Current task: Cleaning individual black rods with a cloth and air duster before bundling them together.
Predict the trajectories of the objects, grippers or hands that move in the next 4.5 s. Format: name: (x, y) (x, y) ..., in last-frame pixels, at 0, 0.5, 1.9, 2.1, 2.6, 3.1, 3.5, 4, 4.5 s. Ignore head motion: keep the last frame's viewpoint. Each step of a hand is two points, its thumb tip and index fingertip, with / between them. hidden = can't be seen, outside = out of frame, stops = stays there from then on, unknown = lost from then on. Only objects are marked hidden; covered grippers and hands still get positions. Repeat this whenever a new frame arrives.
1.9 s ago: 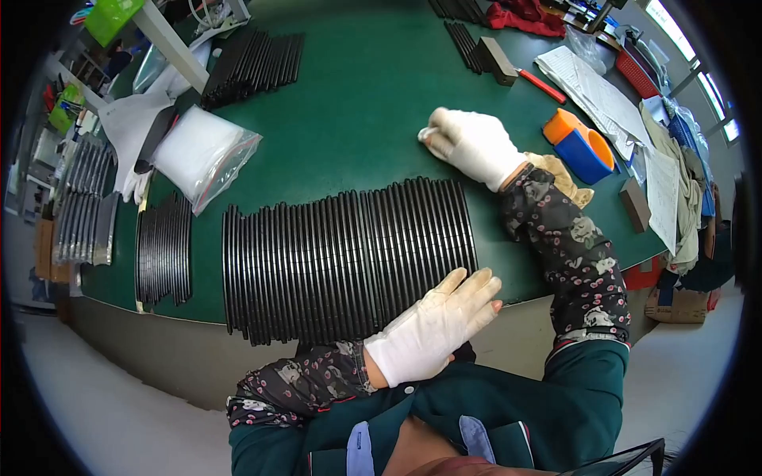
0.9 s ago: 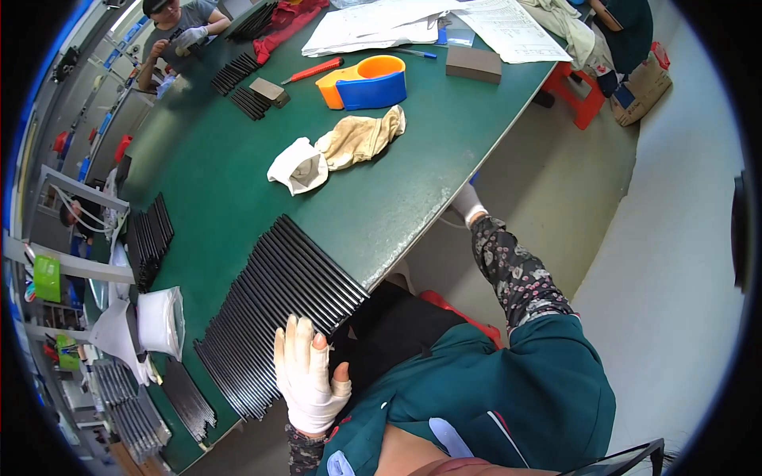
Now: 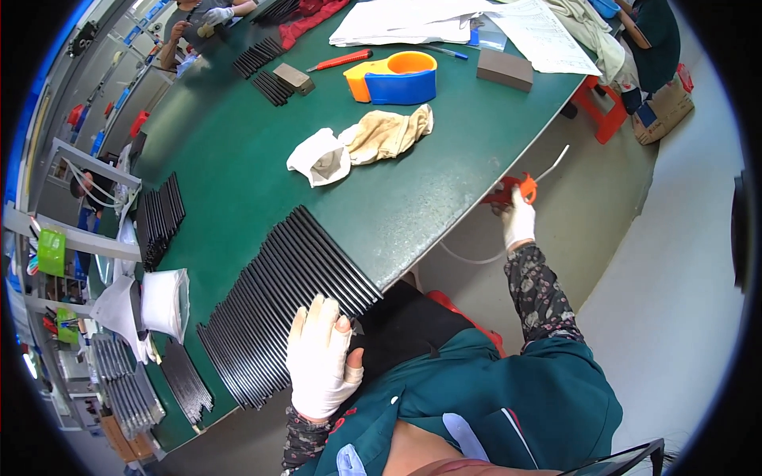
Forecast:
orange air blow gun: (517, 190) (559, 214) (521, 260) (527, 254) (513, 255) (502, 248) (500, 263) (501, 278) (513, 283)
left hand: (367, 348)/(348, 311) (407, 355)/(398, 316) (324, 232)/(326, 200) stops
right hand: (516, 186)/(508, 186) (565, 213)/(558, 203) (523, 298)/(520, 286) (531, 295)/(526, 285) (521, 287)/(520, 273) (514, 278)/(513, 261) (510, 288)/(507, 271) (512, 303)/(510, 289) (525, 305)/(519, 290)

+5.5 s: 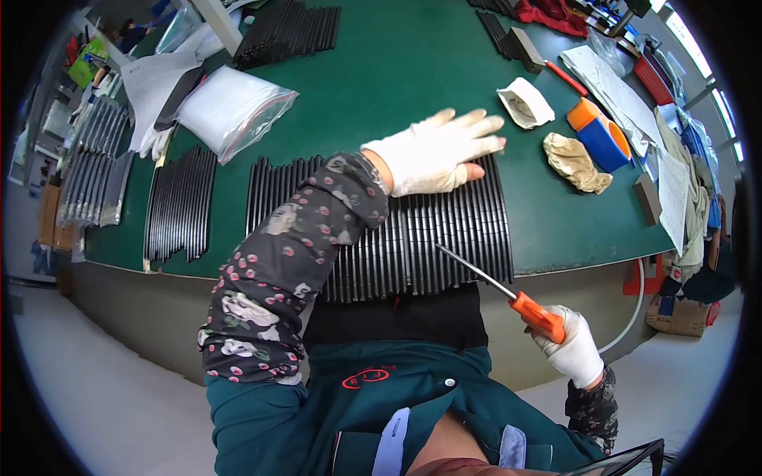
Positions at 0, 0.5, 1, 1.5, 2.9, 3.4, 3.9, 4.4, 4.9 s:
orange air blow gun: (537, 315) (524, 316) (492, 328) (502, 332) (452, 302) (403, 267) (415, 280) (439, 287) (430, 273)
left hand: (473, 173)/(495, 145) (357, 196)/(376, 157) (358, 194)/(382, 156) (357, 190)/(381, 154) (236, 183)/(263, 145) (204, 188)/(266, 148) (203, 187)/(265, 147) (202, 207)/(250, 162) (289, 324)/(279, 237)
right hand: (535, 338)/(535, 325) (528, 336)/(529, 324) (513, 338)/(510, 325) (514, 348)/(515, 335) (472, 324)/(470, 296) (433, 288)/(434, 265) (440, 303)/(440, 278) (454, 311)/(457, 291) (452, 300)/(457, 278)

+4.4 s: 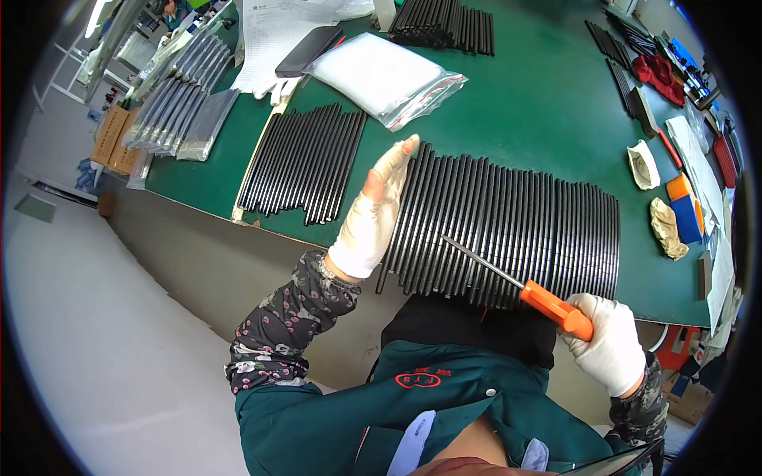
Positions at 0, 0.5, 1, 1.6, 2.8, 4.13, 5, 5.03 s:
orange air blow gun: (555, 309) (553, 295) (552, 278) (587, 257) (545, 234) (541, 238) (527, 221) (530, 219)
left hand: (366, 171)/(413, 140) (396, 315)/(418, 225) (416, 309)/(428, 220) (431, 313)/(453, 235) (416, 308)/(446, 235) (419, 310)/(445, 231) (407, 302)/(430, 227) (408, 303)/(431, 229)
right hand: (563, 333)/(569, 316) (565, 323)/(574, 305) (564, 312)/(575, 295) (586, 309)/(585, 273) (557, 275)/(563, 259) (554, 278)/(562, 265) (545, 268)/(551, 249) (551, 267)/(556, 246)

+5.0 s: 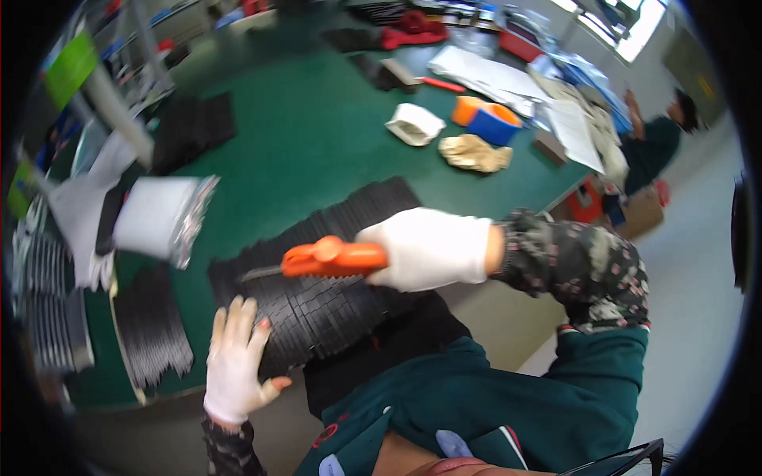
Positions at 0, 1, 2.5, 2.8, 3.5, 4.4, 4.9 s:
orange air blow gun: (332, 257) (341, 231) (412, 226) (410, 231) (420, 246) (465, 237) (451, 230)
left hand: (297, 380)/(268, 316) (306, 381)/(279, 314) (345, 382)/(345, 326) (344, 385)/(346, 327) (343, 384)/(347, 327) (389, 366)/(396, 306) (385, 371)/(398, 311)
right hand: (376, 281)/(373, 259) (374, 263)/(376, 242) (442, 261)/(437, 239) (438, 262)/(435, 243) (446, 268)/(443, 246) (484, 270)/(473, 248) (471, 266)/(469, 244)

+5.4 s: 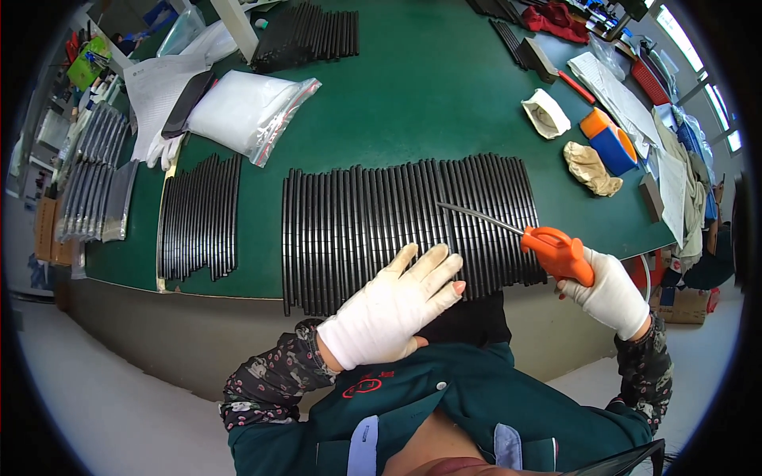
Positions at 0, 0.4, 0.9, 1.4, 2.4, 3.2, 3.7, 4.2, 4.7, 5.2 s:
orange air blow gun: (556, 253) (561, 258) (556, 231) (573, 260) (574, 247) (599, 251) (590, 250) (582, 240) (603, 251) (597, 254)
left hand: (419, 342)/(459, 290) (452, 338)/(493, 285) (449, 339)/(492, 285) (449, 338)/(491, 286) (481, 332)/(522, 281) (494, 332)/(534, 281) (506, 324)/(544, 276) (503, 328)/(544, 278) (504, 328)/(546, 278) (503, 315)/(542, 273)
right hand: (558, 292)/(559, 266) (565, 292)/(565, 268) (556, 274)/(560, 255) (571, 297)/(570, 274) (572, 282)/(576, 261) (590, 284)/(589, 271) (588, 276)/(588, 258) (583, 267)/(586, 249) (592, 277)/(591, 266) (588, 279)/(586, 269)

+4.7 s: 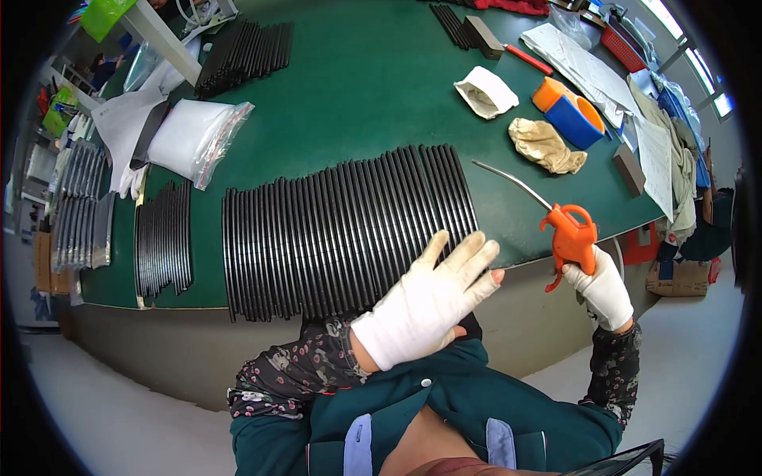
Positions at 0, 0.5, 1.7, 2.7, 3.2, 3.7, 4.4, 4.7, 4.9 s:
orange air blow gun: (571, 237) (565, 241) (545, 267) (546, 278) (534, 286) (537, 287) (545, 304) (544, 310) (527, 312)
left hand: (457, 332)/(497, 275) (458, 317)/(495, 269) (453, 324)/(492, 270) (395, 335)/(426, 290) (398, 338)/(425, 287) unknown
right hand: (560, 268)/(560, 254) (556, 270)/(554, 259) (543, 296)/(541, 272) (537, 308)/(535, 297) (531, 316)/(531, 291) (536, 315)/(534, 293) (538, 329)/(537, 314) (535, 335)/(536, 318) (524, 334)/(525, 314)

